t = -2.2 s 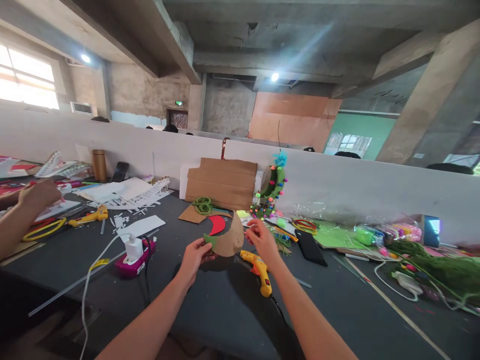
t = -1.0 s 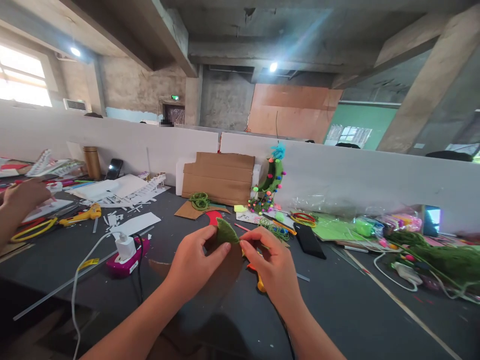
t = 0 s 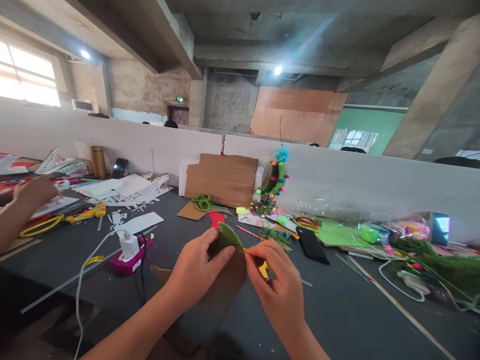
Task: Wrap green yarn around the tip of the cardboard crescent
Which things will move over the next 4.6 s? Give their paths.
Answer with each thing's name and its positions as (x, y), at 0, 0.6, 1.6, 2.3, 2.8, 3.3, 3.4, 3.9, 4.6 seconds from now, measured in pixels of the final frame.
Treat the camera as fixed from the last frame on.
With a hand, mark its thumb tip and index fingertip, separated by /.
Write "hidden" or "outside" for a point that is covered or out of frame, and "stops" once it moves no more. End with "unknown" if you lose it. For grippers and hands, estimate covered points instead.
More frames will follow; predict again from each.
cardboard crescent with green tip: (227, 280) (223, 281) (223, 283) (223, 274) (223, 279) (229, 268) (231, 268) (245, 255) (245, 250)
left hand: (230, 246)/(220, 254) (227, 253)/(223, 255) (234, 260)/(243, 249) (231, 251)/(236, 246) (229, 255)/(233, 251) (231, 252)/(234, 251) (231, 251)/(234, 249) (230, 254)/(241, 246) (229, 267)/(234, 245)
right hand: (250, 256)/(246, 260) (252, 249)/(243, 242) (241, 248)/(236, 249) (242, 254)/(236, 249) (245, 249)/(244, 254) (244, 250)/(242, 257) (245, 250)/(243, 255) (234, 263)/(230, 270) (233, 261)/(229, 268)

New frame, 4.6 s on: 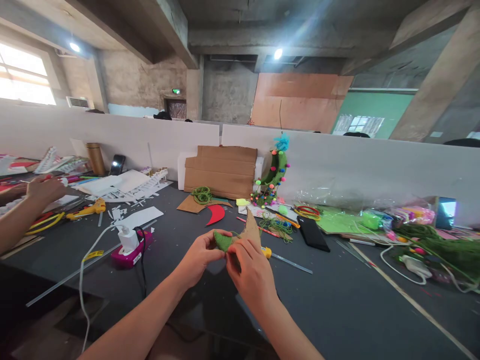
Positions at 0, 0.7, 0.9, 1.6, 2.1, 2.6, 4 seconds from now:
cardboard crescent with green tip: (243, 240) (232, 242) (231, 248) (230, 225) (229, 228) (228, 228) (230, 235)
yellow hot glue gun: (266, 253) (266, 253) (266, 253) (266, 253) (266, 253) (260, 253) (228, 256)
left hand: (227, 257)/(232, 236) (219, 252)/(224, 235) (220, 256)/(225, 238) (214, 242)/(215, 235) (212, 243)/(214, 236) (212, 240)/(215, 234) (213, 234)/(216, 237)
right hand: (231, 252)/(227, 258) (243, 241)/(240, 241) (243, 241)/(239, 246) (276, 217)/(279, 213) (265, 237)/(265, 231) (259, 255)/(265, 261) (230, 261)/(229, 262)

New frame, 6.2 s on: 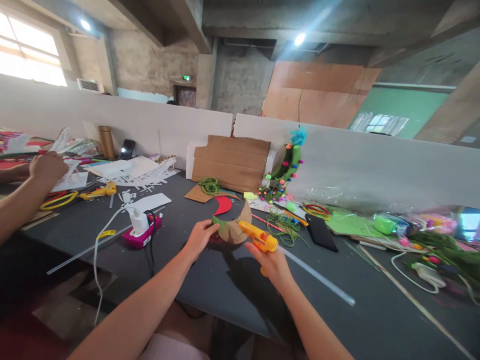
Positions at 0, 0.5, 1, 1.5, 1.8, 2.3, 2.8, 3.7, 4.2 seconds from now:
cardboard crescent with green tip: (237, 229) (235, 217) (261, 228) (278, 249) (272, 247) (268, 241) (269, 241) (271, 248) (267, 249)
yellow hot glue gun: (260, 238) (267, 245) (254, 238) stops
left hand: (220, 222)/(222, 220) (214, 222)/(216, 222) (241, 239)/(233, 241) (246, 255)/(239, 262) (250, 255)/(240, 263) (250, 253)/(240, 261) (251, 256)/(241, 262) (246, 259)/(238, 267) (246, 259)/(238, 269)
right hand: (251, 245)/(250, 245) (262, 252)/(263, 250) (272, 253)/(268, 247) (272, 284)/(267, 283) (260, 288)/(256, 285) (262, 282)/(255, 277) (263, 282)/(255, 279) (260, 280)/(254, 283) (259, 280)/(254, 287)

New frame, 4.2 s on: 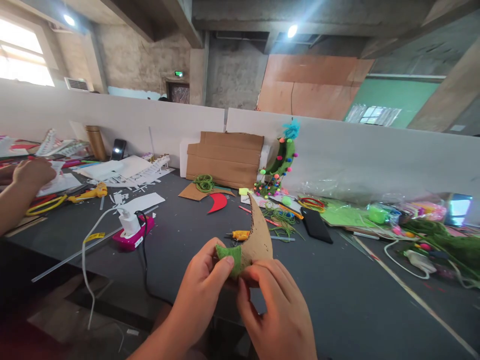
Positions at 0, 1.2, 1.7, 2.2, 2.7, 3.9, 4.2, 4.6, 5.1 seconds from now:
cardboard crescent with green tip: (257, 245) (272, 256) (268, 261) (260, 261) (250, 276) (240, 281) (235, 281) (246, 279) (251, 282)
left hand: (235, 256)/(226, 267) (242, 270)/(240, 254) (244, 269)/(242, 254) (236, 259)/(235, 243) (229, 257)/(234, 245) (225, 261)/(228, 253) (226, 266)/(225, 254) (230, 257)/(228, 254) (208, 243)/(212, 252)
right hand: (248, 277)/(242, 284) (248, 272)/(245, 281) (254, 269)/(259, 282) (256, 261)/(255, 260) (257, 254)/(253, 254) (253, 255)/(246, 258) (247, 256)/(241, 258) (257, 254)/(251, 256) (257, 250)/(253, 256)

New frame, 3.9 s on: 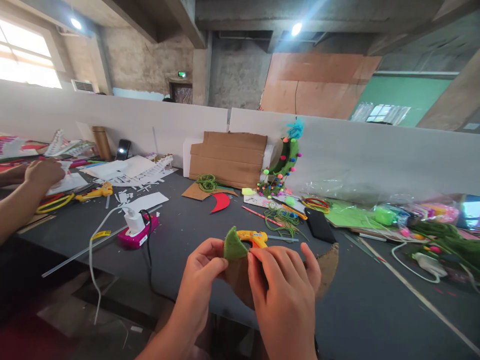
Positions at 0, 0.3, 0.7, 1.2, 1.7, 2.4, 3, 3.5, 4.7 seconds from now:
cardboard crescent with green tip: (244, 280) (239, 280) (250, 278) (255, 281) (257, 271) (231, 220) (226, 221) (226, 221) (226, 217)
loose green yarn: (283, 220) (283, 220) (283, 220) (283, 220) (283, 220) (294, 223) (288, 222) (286, 226) (279, 223)
left hand: (228, 261)/(232, 252) (230, 265)/(229, 253) (234, 256)/(232, 254) (212, 242)/(216, 251) (245, 254)/(243, 248) (216, 216)/(217, 212) (210, 217)/(210, 214) stops
right hand: (257, 255)/(250, 257) (251, 255)/(245, 258) (261, 254)/(255, 256) (261, 250)/(256, 256) (262, 245)/(256, 247) (300, 222)/(298, 220) (278, 237)/(278, 228) (301, 238)/(305, 233) (288, 217)/(287, 213)

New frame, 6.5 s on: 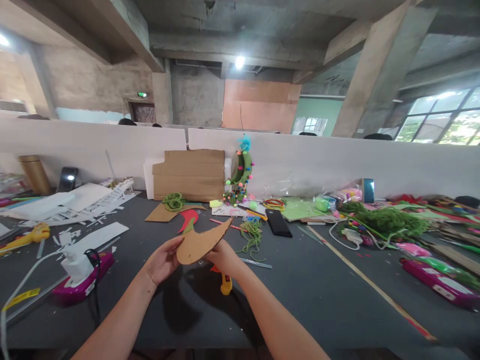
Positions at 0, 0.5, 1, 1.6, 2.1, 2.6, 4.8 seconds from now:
cardboard crescent with green tip: (199, 245) (205, 253) (210, 258) (208, 256) (211, 248) (215, 221) (206, 231)
left hand: (183, 241)/(192, 234) (186, 243)/(194, 237) (190, 245)/(196, 240) (186, 238)/(191, 235) (190, 235)/(195, 232) (193, 213)/(196, 208) (201, 227)/(204, 232)
right hand: (197, 246)/(195, 242) (200, 245)/(198, 239) (200, 245)/(197, 240) (224, 227)/(223, 230) (212, 233)/(211, 228) (229, 212)/(227, 209) unknown

